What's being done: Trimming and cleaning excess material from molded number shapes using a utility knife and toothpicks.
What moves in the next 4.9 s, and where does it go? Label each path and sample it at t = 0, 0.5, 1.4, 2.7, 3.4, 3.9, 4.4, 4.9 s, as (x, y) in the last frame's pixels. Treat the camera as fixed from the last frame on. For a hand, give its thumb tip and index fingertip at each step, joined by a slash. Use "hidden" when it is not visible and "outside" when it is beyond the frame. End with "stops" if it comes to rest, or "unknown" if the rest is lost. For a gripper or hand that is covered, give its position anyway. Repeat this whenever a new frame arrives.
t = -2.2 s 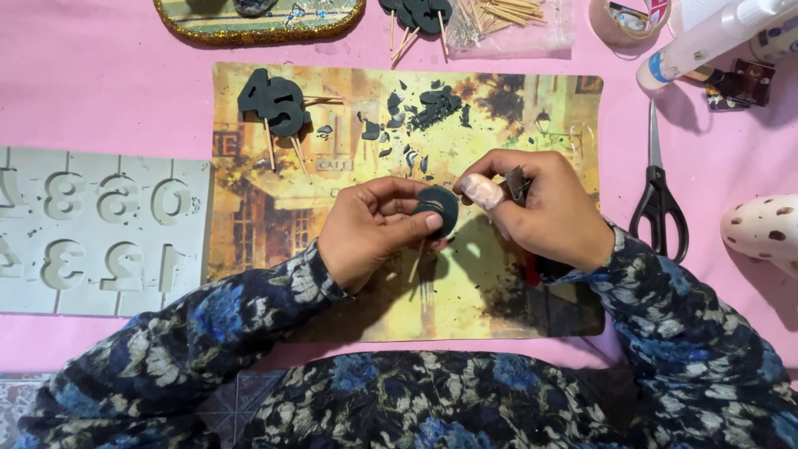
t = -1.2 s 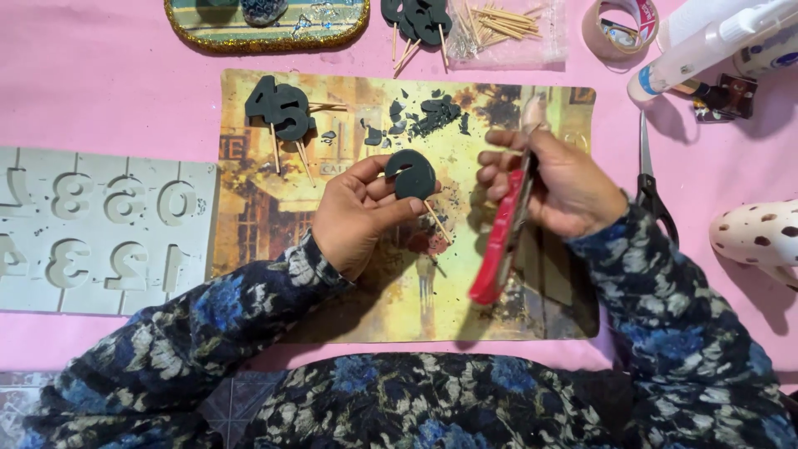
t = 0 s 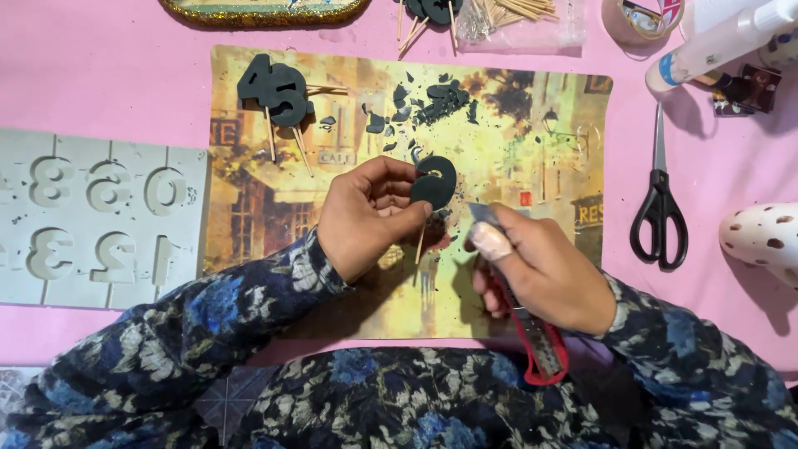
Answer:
red utility knife: (524, 312) (511, 315) (509, 309) (516, 308) (515, 280) (513, 280) (513, 283) (512, 309)
right hand: (480, 238)/(470, 253) (460, 216)/(458, 245) (453, 223)/(460, 246) (469, 222)/(448, 244) (474, 219)/(470, 231) (469, 223)/(470, 232) (465, 224)/(473, 239) (458, 219)/(452, 256)

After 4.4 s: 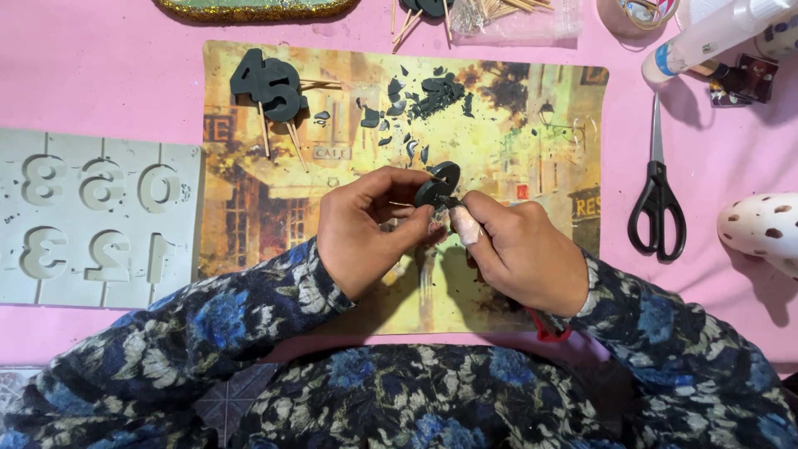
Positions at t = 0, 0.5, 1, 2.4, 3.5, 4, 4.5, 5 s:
red utility knife: (512, 278) (511, 306) (506, 289) (512, 299) (514, 299) (513, 305) (514, 288) (515, 301)
right hand: (463, 218)/(471, 233) (456, 213)/(450, 251) (463, 211)/(465, 236) (461, 205)/(452, 240) (460, 211)/(471, 241) (456, 208)/(448, 241) (462, 207)/(472, 234) (454, 203)/(454, 244)

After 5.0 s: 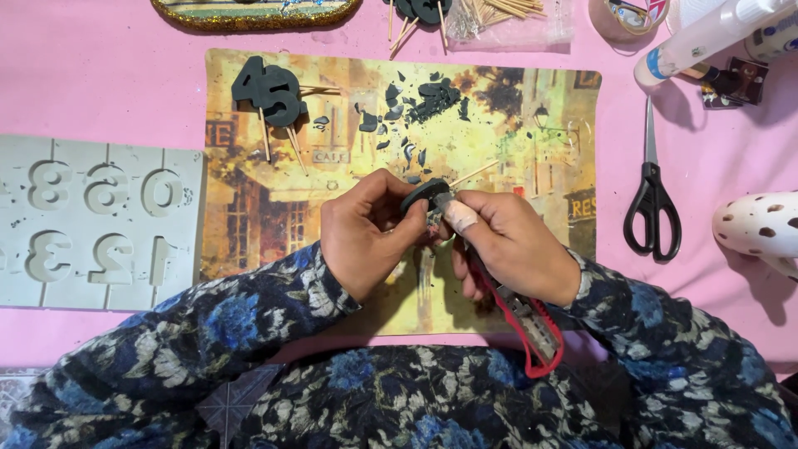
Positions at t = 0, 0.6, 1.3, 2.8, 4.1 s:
dark number 6 on a toothpick: (425, 196) (427, 193) (428, 197) (431, 194) (402, 177)
red utility knife: (512, 303) (510, 302) (509, 304) (508, 306) (531, 231)
left hand: (419, 202)/(418, 198) (423, 207)/(423, 195) (421, 211)/(418, 195) (417, 211)/(413, 199) (421, 186)/(405, 173)
right hand: (451, 207)/(451, 247) (453, 203)/(444, 231) (452, 210)/(454, 249) (450, 207)/(441, 236) (475, 220)/(502, 205)

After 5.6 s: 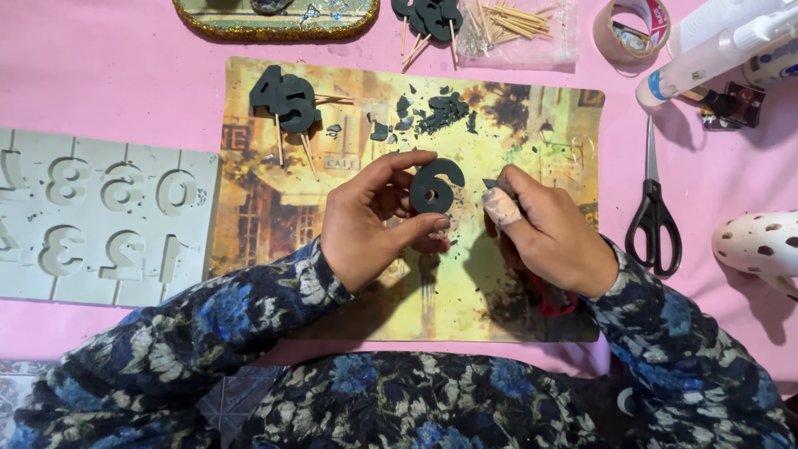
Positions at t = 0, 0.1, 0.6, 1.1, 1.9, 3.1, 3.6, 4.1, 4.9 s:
dark number 6 on a toothpick: (435, 187) (438, 189) (450, 186) (452, 187) (444, 212) (448, 221) (448, 221) (449, 208) (439, 213)
red utility knife: (534, 264) (533, 265) (529, 285) (547, 307) (530, 300) (525, 325) (518, 323) (510, 285) (516, 295)
left hand: (449, 219)/(427, 149) (443, 219)/(425, 150) (435, 189)/(457, 185) (432, 193)/(451, 196) (437, 234)/(426, 222) (445, 240)/(433, 229) (451, 237)/(439, 226) (439, 223)/(446, 197) (436, 228)/(429, 217)
right hand: (495, 201)/(497, 208) (488, 203)/(495, 210) (479, 223)/(486, 251) (492, 233)/(491, 271) (477, 234)/(488, 258) (471, 230)/(478, 264) (466, 236)/(467, 273) (459, 240)/(473, 242) (466, 240)/(472, 247)

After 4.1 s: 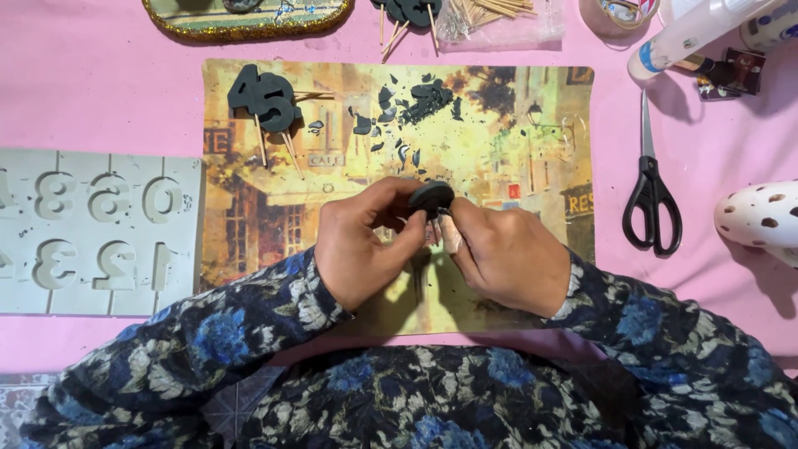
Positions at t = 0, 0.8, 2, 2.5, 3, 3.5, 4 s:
dark number 6 on a toothpick: (430, 197) (422, 203) (421, 206) (418, 203) (408, 189) (416, 193) (422, 200)
red utility knife: (499, 272) (505, 282) (494, 311) (507, 310) (491, 309) (499, 309) (504, 307)
left hand: (422, 213)/(427, 186) (419, 218)/(411, 208) (423, 219)/(410, 211) (426, 216)/(406, 207) (410, 200)/(403, 176) (413, 207)/(405, 195) (420, 215)/(410, 205)
right hand: (445, 229)/(461, 230) (452, 228)/(459, 235) (440, 216)/(437, 250) (447, 209)/(444, 243) (444, 221)/(440, 252) (444, 214)/(440, 250) (442, 213)/(442, 247)

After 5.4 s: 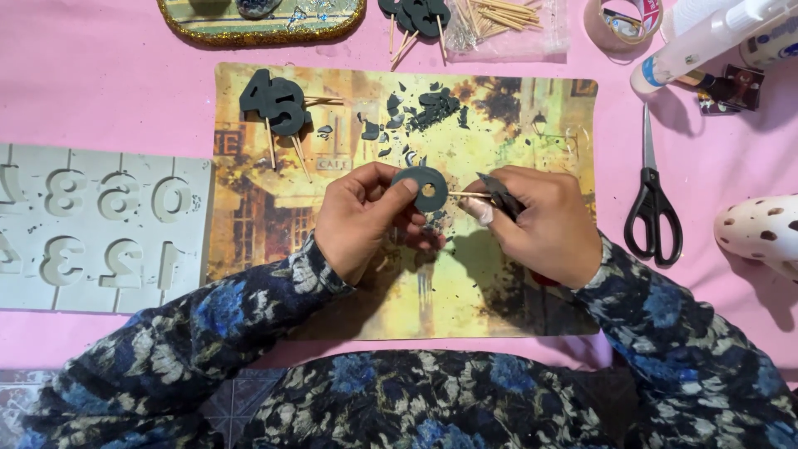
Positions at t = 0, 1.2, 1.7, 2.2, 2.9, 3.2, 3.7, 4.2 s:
dark number 6 on a toothpick: (421, 190) (431, 173) (437, 170) (453, 163) (450, 171) (464, 198) (467, 218) (466, 220)
red utility knife: (514, 222) (513, 269) (508, 261) (515, 256) (534, 233) (559, 243) (524, 239) (508, 235)
left hand: (414, 180)/(416, 184) (442, 211)/(421, 155) (386, 148)/(404, 143) (459, 195)/(453, 178) (450, 187)/(435, 199) (454, 208)/(471, 221) (452, 223)/(485, 218) (452, 226)/(488, 216)
right hand: (468, 193)/(465, 194) (454, 226)/(451, 216) (454, 218)/(453, 211) (462, 207)/(461, 199) (485, 203)/(491, 169) (543, 225)/(510, 215) (522, 261)/(496, 238) (510, 260)/(490, 229)

